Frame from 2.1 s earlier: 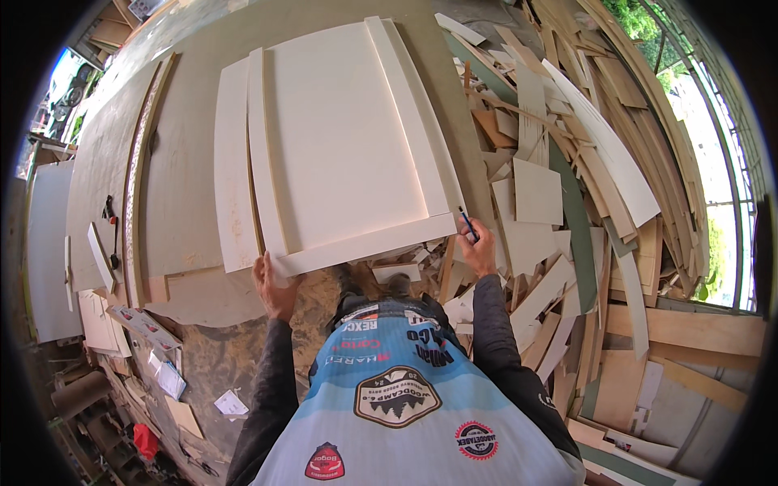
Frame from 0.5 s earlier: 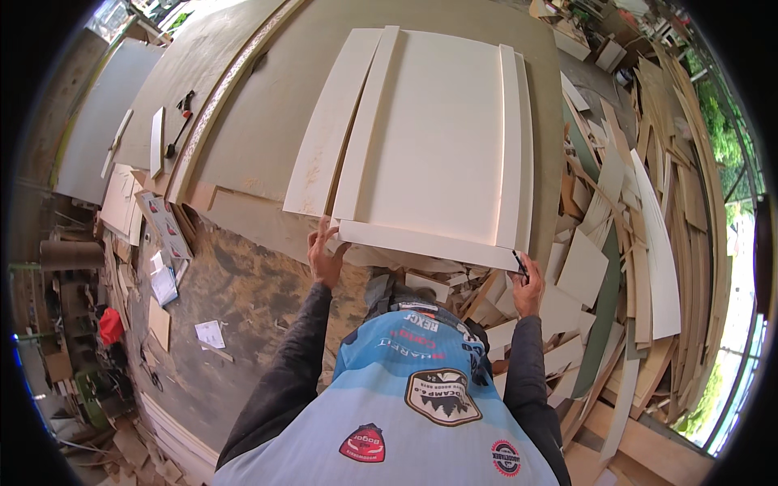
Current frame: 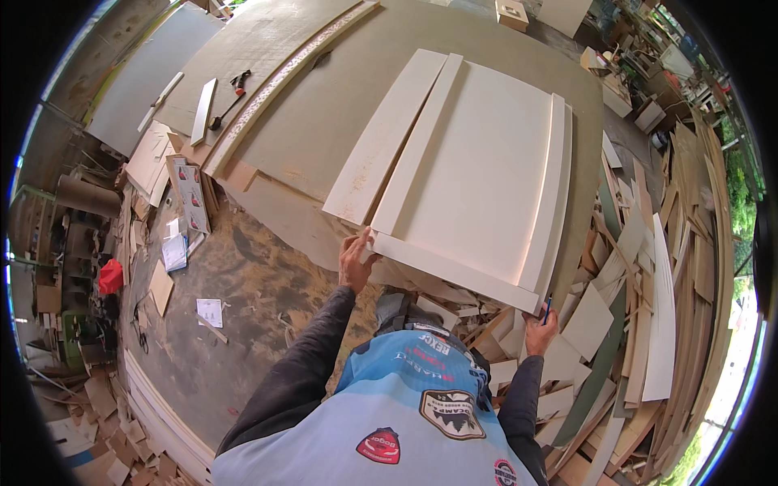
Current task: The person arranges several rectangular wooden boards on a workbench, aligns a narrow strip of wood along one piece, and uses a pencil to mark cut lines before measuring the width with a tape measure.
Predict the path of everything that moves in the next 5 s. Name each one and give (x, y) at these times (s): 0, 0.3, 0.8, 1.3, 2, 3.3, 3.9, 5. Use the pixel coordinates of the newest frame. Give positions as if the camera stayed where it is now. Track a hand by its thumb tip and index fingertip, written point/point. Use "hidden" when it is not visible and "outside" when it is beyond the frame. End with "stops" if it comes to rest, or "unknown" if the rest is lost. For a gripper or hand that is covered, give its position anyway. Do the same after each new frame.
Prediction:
short white wooden strip: (456, 272) (449, 270) (453, 275) (462, 228) stops
blue pencil: (546, 310) (537, 307) (540, 312) (548, 325) (465, 324) (522, 332) (543, 329) (542, 309)
black and yellow tape measure: (215, 123) (215, 123) (215, 123) (215, 123) (223, 123) (451, 275) (430, 260) (441, 264)
left hand: (378, 257)/(368, 225) (376, 254)/(375, 225) (376, 258)/(387, 232) (293, 143)/(289, 135) (228, 128)/(219, 137) (444, 288)/(432, 278) (410, 264)/(405, 265) (406, 258)/(401, 258)
right hand: (525, 313)/(541, 305) (518, 315)/(538, 304) (516, 315)/(538, 299) (536, 317)/(547, 322) (456, 314)/(469, 321) (513, 319)/(505, 322) (540, 320)/(533, 323) (523, 305)/(522, 305)

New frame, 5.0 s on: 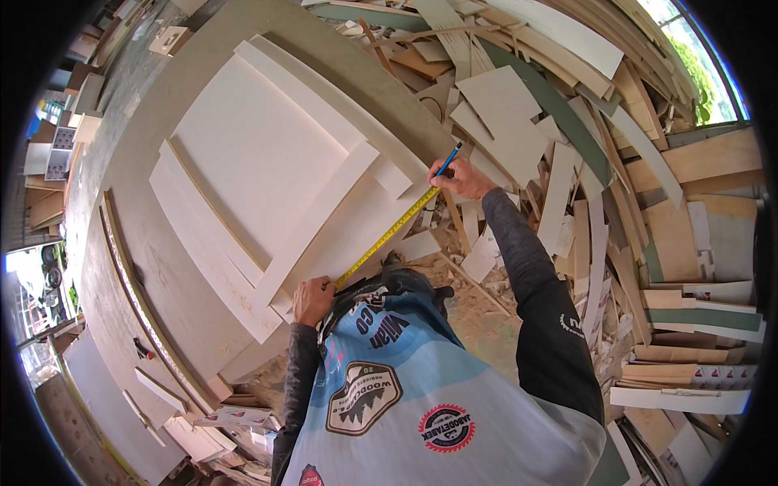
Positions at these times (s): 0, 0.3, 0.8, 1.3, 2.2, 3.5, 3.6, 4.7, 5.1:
blue pencil: (447, 160) (448, 161) (449, 162) (456, 159) (391, 254) (354, 271) (345, 273) (322, 306) (323, 307)
black and yellow tape measure: (329, 287) (330, 287) (332, 287) (329, 286) (362, 268) (334, 266) (326, 272) (303, 308) (303, 308)
left hand: (331, 284)/(331, 286) (331, 284)/(330, 285) (332, 284)/(331, 286) (332, 283)/(332, 282) (313, 294)/(320, 290) (317, 298)/(300, 312) (317, 298)/(299, 312) (322, 302)/(299, 310) (322, 303)/(299, 310)
right hand: (432, 181)/(432, 180) (433, 183)/(432, 181) (432, 183)/(432, 181) (447, 168)/(441, 170) (393, 260)/(378, 248) (357, 267)/(344, 254) (346, 275)/(334, 263) (317, 314)/(312, 307) (317, 315)/(313, 309)

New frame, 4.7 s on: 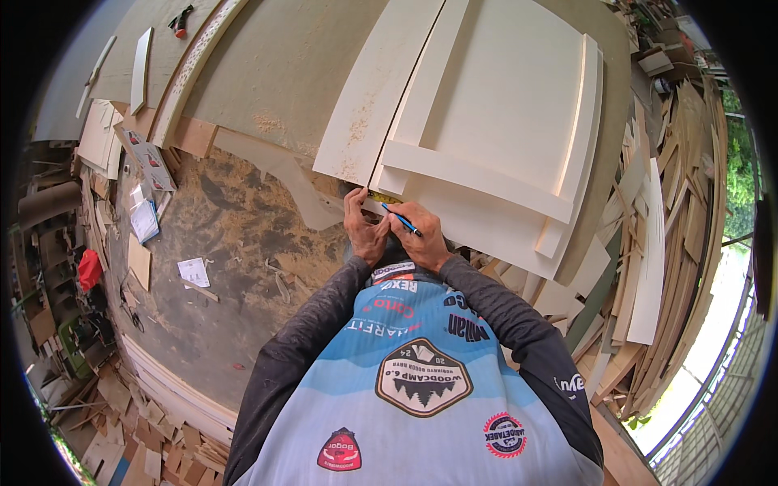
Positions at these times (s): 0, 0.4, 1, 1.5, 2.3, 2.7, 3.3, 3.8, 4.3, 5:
short white wooden strip: (480, 179) (480, 179) (480, 179) (480, 179) (480, 179) (480, 179) (480, 179) (473, 221) (467, 219) (463, 260)
long white wooden strip: (425, 79) (425, 79) (425, 79) (425, 79) (425, 79) (425, 79) (425, 79) (425, 79) (442, 49) (449, 37)
blue pencil: (402, 221) (403, 223) (419, 220) (414, 204) (391, 255) (383, 253) (479, 182) (515, 207) (500, 223) (498, 262)
black and yellow tape measure: (395, 204) (394, 204) (400, 206) (400, 213) (374, 236) (358, 245) (278, 178) (302, 115) stops
left hand: (390, 211)/(367, 189) (390, 211)/(367, 190) (395, 206)/(368, 190) (390, 204)/(366, 191) (383, 230)/(374, 204) (370, 236)/(365, 219) (293, 167)/(280, 168) (321, 119)/(301, 101) (373, 169)/(394, 150) (332, 229)/(334, 225)
right hand: (392, 220)/(392, 209) (391, 221)/(391, 211) (412, 245)/(414, 226) (397, 229)/(408, 210) (388, 263)/(381, 253) (366, 257)/(360, 249) (461, 199)/(472, 167) (490, 243)/(510, 216) (479, 242)/(498, 219) (478, 280)/(494, 256)

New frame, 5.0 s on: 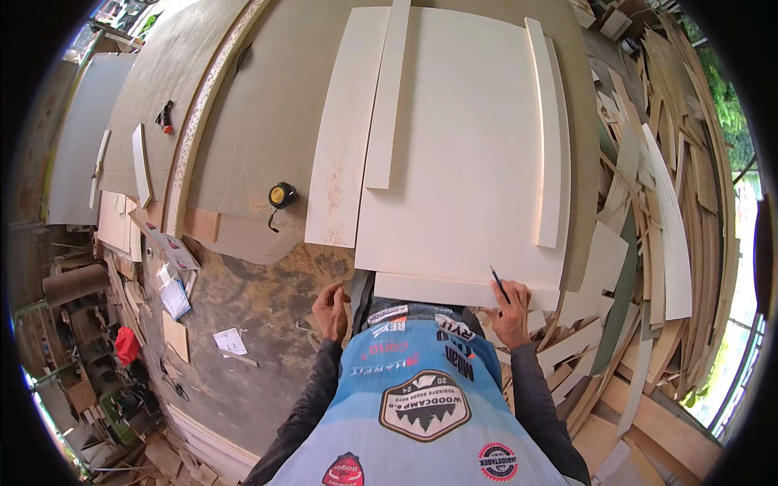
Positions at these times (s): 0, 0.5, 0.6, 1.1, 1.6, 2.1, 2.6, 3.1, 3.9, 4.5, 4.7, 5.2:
short white wooden strip: (466, 292) (462, 291) (461, 291) (457, 267) stops
long white wooden strip: (385, 89) (385, 89) (385, 89) (385, 89) (385, 89) (393, 67) (391, 101) (390, 112) stops
long white wooden strip: (548, 129) (548, 129) (548, 129) (548, 129) (554, 131) (554, 132) (555, 139) (554, 144) stops
blue pencil: (500, 286) (497, 286) (495, 286) (489, 259) (564, 230) (568, 224) (564, 233) (559, 243) (560, 253) (564, 255) (564, 256) (556, 268)
left hand: (339, 288)/(341, 284) (342, 308)/(339, 299) (348, 306)/(342, 294) (381, 279)/(371, 253) (371, 260)/(363, 236) (389, 165)/(366, 143) (386, 211)/(362, 181) (387, 223)/(358, 188) (379, 272)/(385, 231) (378, 273)/(384, 237) stops
right hand: (485, 307)/(494, 281) (480, 309)/(490, 281) (478, 308)/(488, 280) (470, 285)/(485, 256) (540, 228)/(559, 224) (534, 228)/(555, 228) (530, 235)/(552, 241) (532, 237)/(552, 245) (526, 255)/(553, 250) (532, 257)/(553, 260) (531, 257)/(553, 262) (535, 262)/(551, 264)

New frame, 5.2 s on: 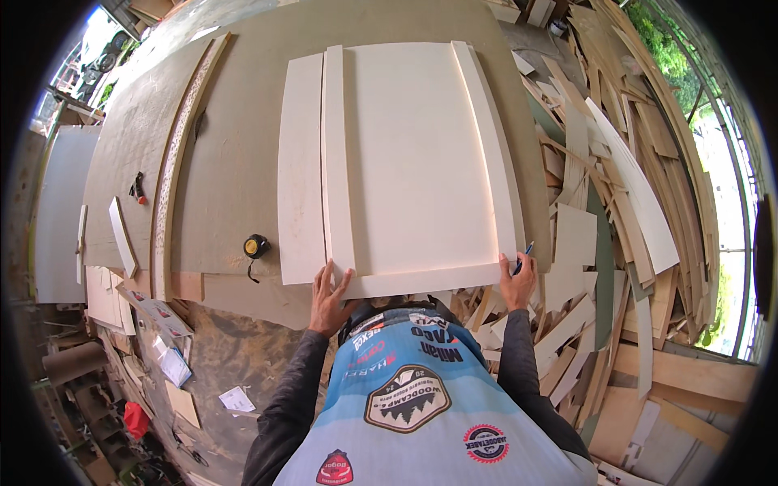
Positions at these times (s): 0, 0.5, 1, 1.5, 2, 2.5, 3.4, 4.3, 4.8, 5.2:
short white wooden strip: (427, 278) (429, 279) (428, 278) (429, 279) (427, 280) (427, 280) (426, 279) (423, 274) (428, 259) (428, 258)
left hand: (357, 301)/(352, 270) (358, 301)/(343, 273) (354, 300)/(343, 274) (353, 300)/(343, 275) (353, 301)/(339, 276) (354, 303)/(340, 279) (354, 302)/(335, 273) (349, 293)/(338, 270) (351, 282)/(336, 260) (358, 281)/(333, 256)

